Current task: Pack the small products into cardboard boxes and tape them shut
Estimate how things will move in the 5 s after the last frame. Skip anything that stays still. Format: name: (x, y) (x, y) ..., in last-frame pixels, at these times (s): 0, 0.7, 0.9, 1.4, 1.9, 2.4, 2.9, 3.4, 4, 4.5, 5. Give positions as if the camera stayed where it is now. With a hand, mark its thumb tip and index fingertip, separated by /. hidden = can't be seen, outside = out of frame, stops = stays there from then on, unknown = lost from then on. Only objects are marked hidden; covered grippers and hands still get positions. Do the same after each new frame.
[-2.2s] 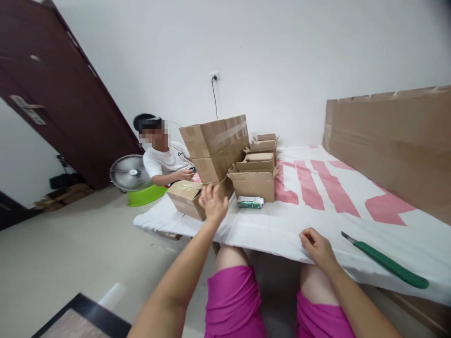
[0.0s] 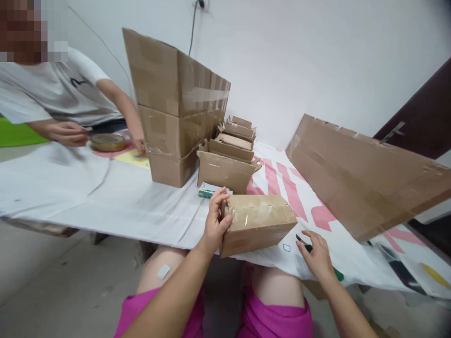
small taped cardboard box: (256, 224) (258, 233) (259, 235) (258, 235) (260, 236) (260, 236) (262, 235) (267, 236) (266, 233) stops
green utility knife: (321, 259) (267, 203) (246, 202) (250, 209) (269, 213) (288, 219) (303, 222) (317, 233) (322, 241) (315, 252) (329, 267)
left hand: (230, 216)/(229, 197) (231, 216)/(232, 201) (230, 216)/(230, 202) (233, 216)/(233, 204) (234, 216)/(235, 204) (235, 215)/(234, 204) (232, 214)/(233, 203) (233, 213)/(242, 201) (236, 214)/(243, 199) (225, 206)/(238, 195) (234, 232)/(240, 193)
right hand: (299, 242)/(301, 233) (278, 204)/(261, 197) (256, 206)/(236, 202) (262, 209)/(240, 208) (275, 216)/(254, 214) (300, 220)/(276, 218) (319, 222)/(292, 219) (334, 237)/(314, 227) (329, 242)/(316, 233) (313, 246)/(307, 246) (285, 231)/(276, 234)

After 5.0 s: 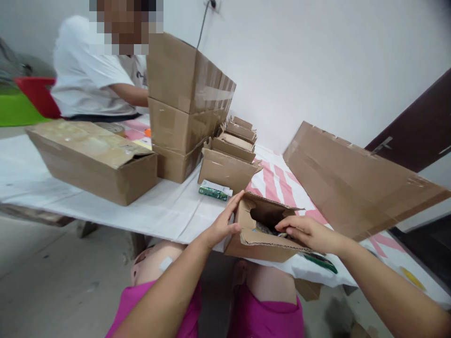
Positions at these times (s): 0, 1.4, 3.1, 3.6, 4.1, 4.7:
small taped cardboard box: (265, 230) (273, 229) (260, 225) (264, 229) (268, 220) (215, 195)
colorful snack packet: (268, 229) (303, 194) hidden hidden hidden (288, 226)
left hand: (239, 228)/(243, 192) (244, 235)/(240, 193) unknown
right hand: (286, 230)/(276, 232) (338, 197)/(336, 197) (270, 271)/(266, 252) (296, 263)/(297, 238) (301, 263)/(298, 226) (245, 221)/(243, 208)

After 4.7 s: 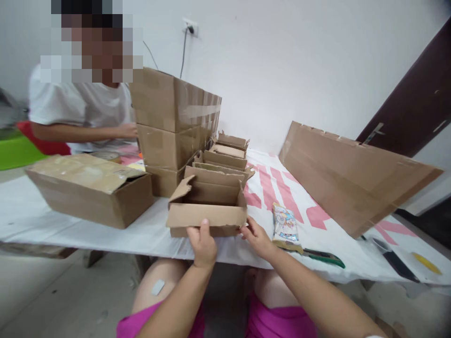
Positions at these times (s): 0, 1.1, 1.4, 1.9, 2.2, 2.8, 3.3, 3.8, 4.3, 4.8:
small taped cardboard box: (209, 206) (213, 208) (213, 208) (213, 208) (213, 208) (213, 208) (213, 208) (217, 202) (219, 191) (222, 179)
colorful snack packet: (285, 226) (271, 241) (275, 250) (292, 196) (296, 230) (217, 253) (225, 242) (225, 230) (225, 216) (224, 201)
left hand: (207, 217)/(204, 222) (260, 239)/(250, 216) (267, 245)/(252, 218) (283, 189)/(272, 183) (284, 225)/(274, 216) (206, 251)/(181, 241) (214, 248)/(202, 237) (217, 243)/(217, 217) (220, 230)/(219, 204) (222, 214)/(222, 191)
right hand: (242, 227)/(240, 215) (276, 251)/(276, 241) (281, 267)/(280, 249) (310, 194)/(299, 196) (307, 222)/(297, 217) (234, 237)/(238, 225) (242, 241)/(240, 236) (239, 249)/(237, 241) (237, 251)/(235, 244) (236, 255)/(233, 249)

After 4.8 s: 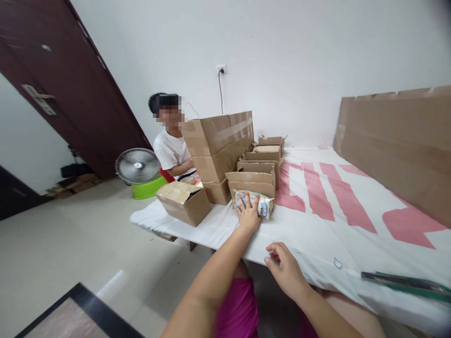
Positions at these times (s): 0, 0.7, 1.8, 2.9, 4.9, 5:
colorful snack packet: (254, 205) (252, 194) (246, 191) stops
taped cardboard box with loose flap: (184, 202) (184, 202) (200, 210) (277, 218) stops
left hand: (260, 217)/(257, 195) (260, 204)/(255, 187) (215, 211)/(212, 204) (241, 234)/(243, 229) unknown
right hand: (270, 259)/(267, 252) (269, 259)/(266, 253) (272, 257)/(269, 252) (336, 267)/(330, 266) (266, 284)/(264, 288) (266, 287)/(263, 290)

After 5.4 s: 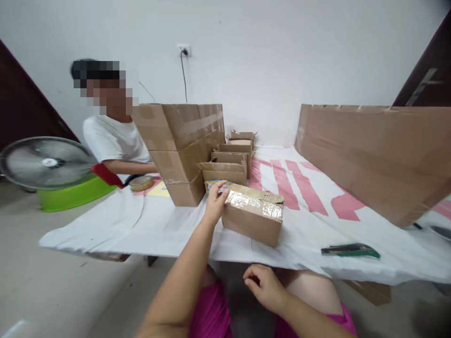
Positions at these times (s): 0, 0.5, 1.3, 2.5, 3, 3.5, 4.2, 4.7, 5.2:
green utility knife: (352, 251) (347, 251) (265, 203) (318, 208) (288, 202) (302, 205) (310, 200) (297, 203) (337, 234)
taped cardboard box with loose flap: (252, 214) (272, 221) (275, 222) (273, 221) (274, 219) stops
left hand: (228, 192)/(228, 185) (241, 216)/(241, 200) (243, 212)/(241, 196) (243, 212)/(241, 199) (246, 216)/(245, 210) (244, 212)/(245, 207) (253, 219)/(247, 207) (257, 231)/(262, 232) (252, 225)/(256, 228)
right hand: (248, 281)/(244, 282) (337, 247)/(332, 238) (266, 197)/(255, 196) (324, 203)/(305, 203) (295, 200)/(279, 196) (310, 203)/(293, 202) (315, 203)/(303, 191) (311, 205)/(297, 198) (339, 236)/(331, 228)

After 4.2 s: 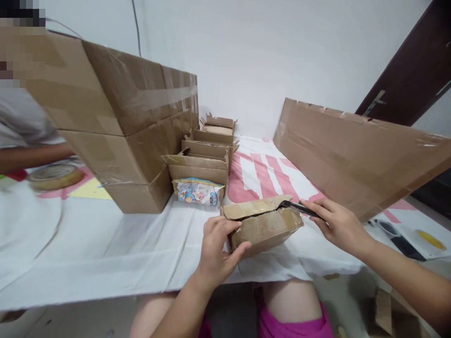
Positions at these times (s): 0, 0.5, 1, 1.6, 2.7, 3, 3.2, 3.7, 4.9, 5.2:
green utility knife: (307, 210) (295, 215) (319, 237) hidden (330, 260) stops
taped cardboard box with loose flap: (261, 226) (262, 232) (263, 231) (259, 233) (270, 234) (274, 233) (275, 233) (273, 233) (272, 234) (277, 241)
left hand: (247, 240)/(240, 226) (255, 258)/(263, 260) (251, 254)/(256, 255) (255, 254)/(252, 234) (240, 242)/(228, 207) (228, 246)/(225, 233) (231, 245)/(228, 236) (224, 235)/(219, 235) (129, 194)/(124, 186) (269, 262)/(267, 240)
right hand: (314, 215)/(301, 202) (311, 219)/(297, 211) (321, 239)/(313, 231) (289, 245)/(280, 224) (297, 221)/(296, 208) (298, 220)/(299, 222) (297, 220)/(298, 222) (297, 219)/(299, 223) (296, 220)/(297, 222) (299, 227)/(299, 224)

